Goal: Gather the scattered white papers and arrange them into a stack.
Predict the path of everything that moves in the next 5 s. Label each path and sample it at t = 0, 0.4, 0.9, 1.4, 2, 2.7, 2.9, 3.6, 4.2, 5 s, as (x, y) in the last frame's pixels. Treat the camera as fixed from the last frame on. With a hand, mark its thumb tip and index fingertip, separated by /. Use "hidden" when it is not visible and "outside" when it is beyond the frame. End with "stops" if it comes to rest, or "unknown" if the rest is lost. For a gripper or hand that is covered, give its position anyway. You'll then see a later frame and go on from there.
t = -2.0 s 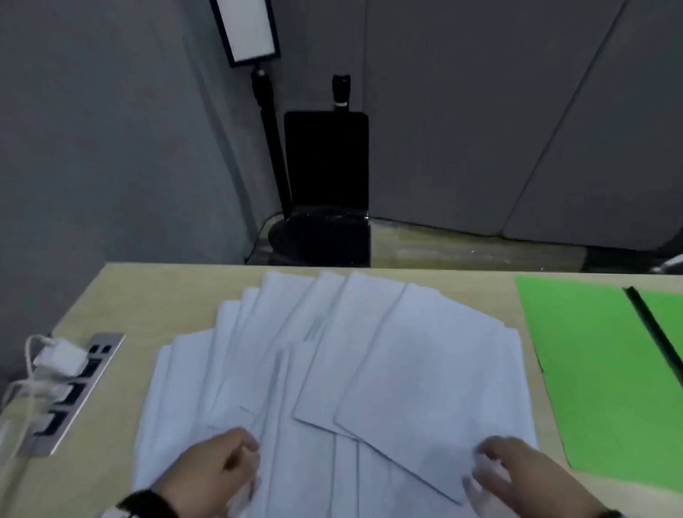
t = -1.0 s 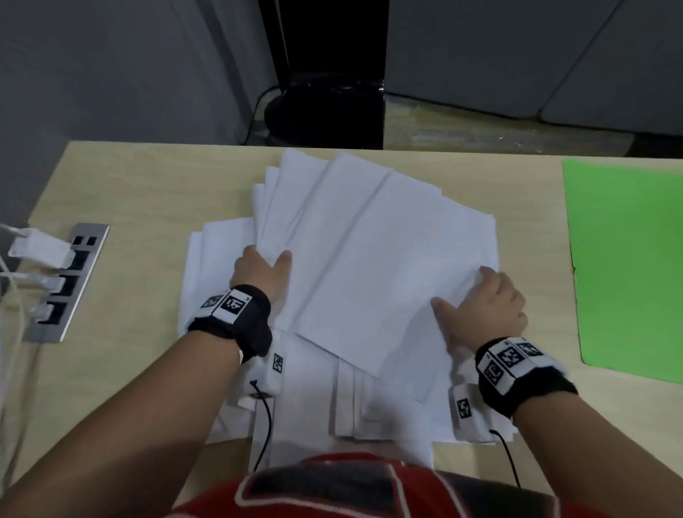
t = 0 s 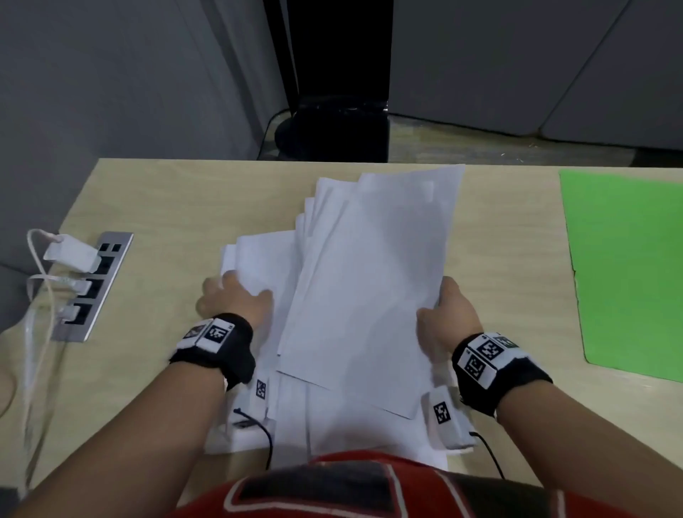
stack of white papers: (352, 304) (351, 303) (368, 238) (385, 108) (368, 259) (364, 288) (371, 276) (356, 245) (357, 259) (351, 254)
left hand: (269, 293)/(239, 280) (319, 291)/(285, 279) (306, 294)/(306, 258) (301, 235)/(274, 188) (301, 244)/(290, 188) (218, 188)/(225, 147) (336, 307)/(277, 166) (298, 248)/(299, 248) (304, 268)/(297, 240) (259, 249)/(291, 236)
right hand: (428, 309)/(430, 290) (389, 306)/(406, 279) (414, 288)/(425, 256) (450, 235)/(496, 174) (440, 231)/(463, 175) (500, 195)/(526, 167) (441, 229)/(485, 175) (430, 236)/(411, 223) (410, 254)/(421, 223) (422, 252)/(514, 190)

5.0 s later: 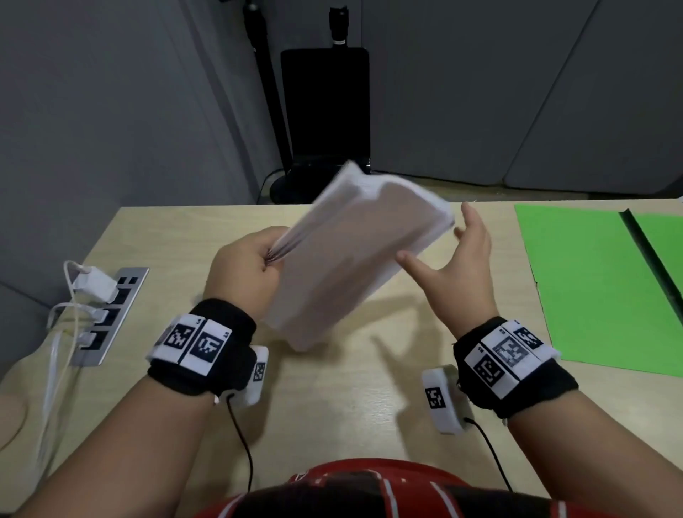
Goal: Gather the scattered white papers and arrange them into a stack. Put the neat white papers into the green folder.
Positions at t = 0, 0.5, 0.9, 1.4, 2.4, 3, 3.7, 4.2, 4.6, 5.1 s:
stack of white papers: (347, 256) (341, 286) (337, 281) (346, 279) (340, 294) (341, 305) (332, 253) (335, 283) (343, 259) (352, 251)
left hand: (275, 255)/(300, 243) (264, 250)/(228, 198) (240, 260)/(239, 241) (255, 262)/(244, 221) (283, 254)/(316, 226) (282, 256)/(314, 242) (248, 244)/(244, 232) (240, 277)/(243, 261) (246, 265)/(248, 242) (266, 260)/(259, 242)
right hand: (401, 253)/(465, 205) (398, 267)/(394, 254) (426, 256)/(424, 256) (429, 258)/(433, 241) (372, 271)/(347, 257) (381, 269)/(376, 259) (439, 226)/(433, 220) (429, 260)/(463, 234) (416, 261)/(414, 262) (422, 255)/(420, 258)

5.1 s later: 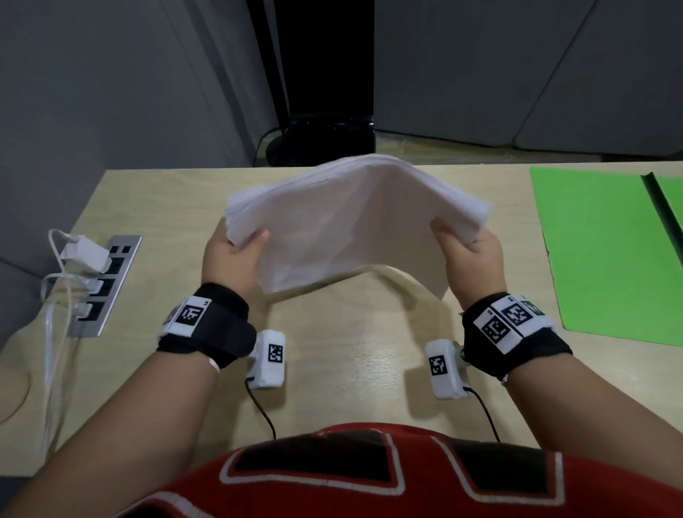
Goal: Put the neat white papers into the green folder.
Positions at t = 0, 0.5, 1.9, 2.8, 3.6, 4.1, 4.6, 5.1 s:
stack of white papers: (357, 219) (350, 224) (362, 211) (354, 219) (358, 222) (373, 213) (370, 215) (335, 223)
green folder: (624, 253) (624, 253) (624, 253) (624, 253) (624, 253) (624, 253) (609, 259) (505, 268)
left hand: (265, 229)/(256, 209) (269, 233)/(250, 213) (271, 183)/(260, 187) (319, 224)/(316, 224) (321, 267)/(316, 267) (335, 245)/(336, 243) (340, 245)/(340, 241) (305, 255)/(307, 251)
right hand: (433, 223)/(432, 228) (444, 216)/(440, 209) (424, 169)/(409, 157) (413, 213)/(406, 203) (406, 279)/(408, 285) (477, 264)/(495, 257) (465, 270)/(483, 270) (425, 309)/(447, 278)

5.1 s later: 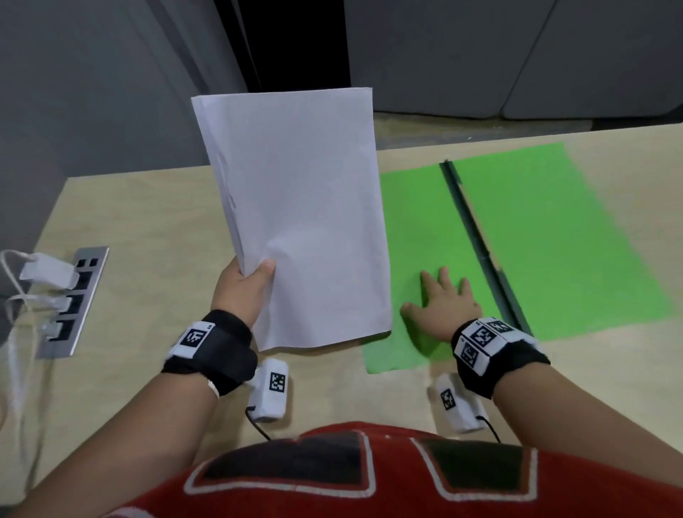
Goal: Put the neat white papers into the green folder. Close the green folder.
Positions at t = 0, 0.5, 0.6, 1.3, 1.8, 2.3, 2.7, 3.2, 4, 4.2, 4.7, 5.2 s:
stack of white papers: (304, 221) (288, 237) (292, 236) (373, 261) (382, 268) (377, 268) (372, 269) (373, 268) (378, 266) (378, 266) hidden hidden
green folder: (486, 254) (392, 260) (383, 261) (305, 278) (305, 278) (305, 278) (305, 278) (304, 278) (292, 282) (287, 298) (380, 288) (375, 273)
left hand: (271, 259)/(275, 254) (253, 273)/(257, 267) (256, 271)/(260, 262) (315, 290)/(313, 262) (306, 337)/(298, 278) (302, 339)/(294, 280) (295, 326)/(286, 279) (209, 299)/(167, 299) (182, 212)/(162, 212) (239, 206)/(229, 182) (335, 282)/(324, 270) (327, 319)/(312, 286)
right hand: (405, 303)/(428, 268) (403, 306)/(400, 294) (395, 294)/(388, 287) (425, 269)/(417, 259) (436, 278)/(426, 273) (430, 280)/(422, 273) (425, 280)/(422, 275) (424, 282)/(425, 275) (445, 293)/(456, 284) (452, 301)/(456, 306) (481, 292)/(479, 301) (441, 316)/(449, 285)

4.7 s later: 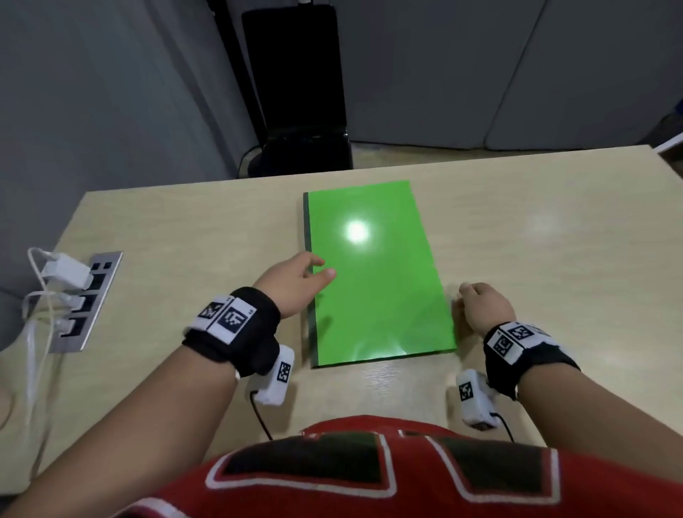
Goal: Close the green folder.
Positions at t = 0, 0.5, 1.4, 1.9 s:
green folder: (374, 272) (370, 269) (277, 271) (246, 271)
left hand: (334, 267)/(323, 262) (326, 311)/(312, 283) (234, 309)/(226, 288) (201, 308)/(197, 285)
right hand: (466, 285)/(465, 296) (430, 309)/(437, 282) (344, 314)/(343, 274) (308, 315)/(311, 274)

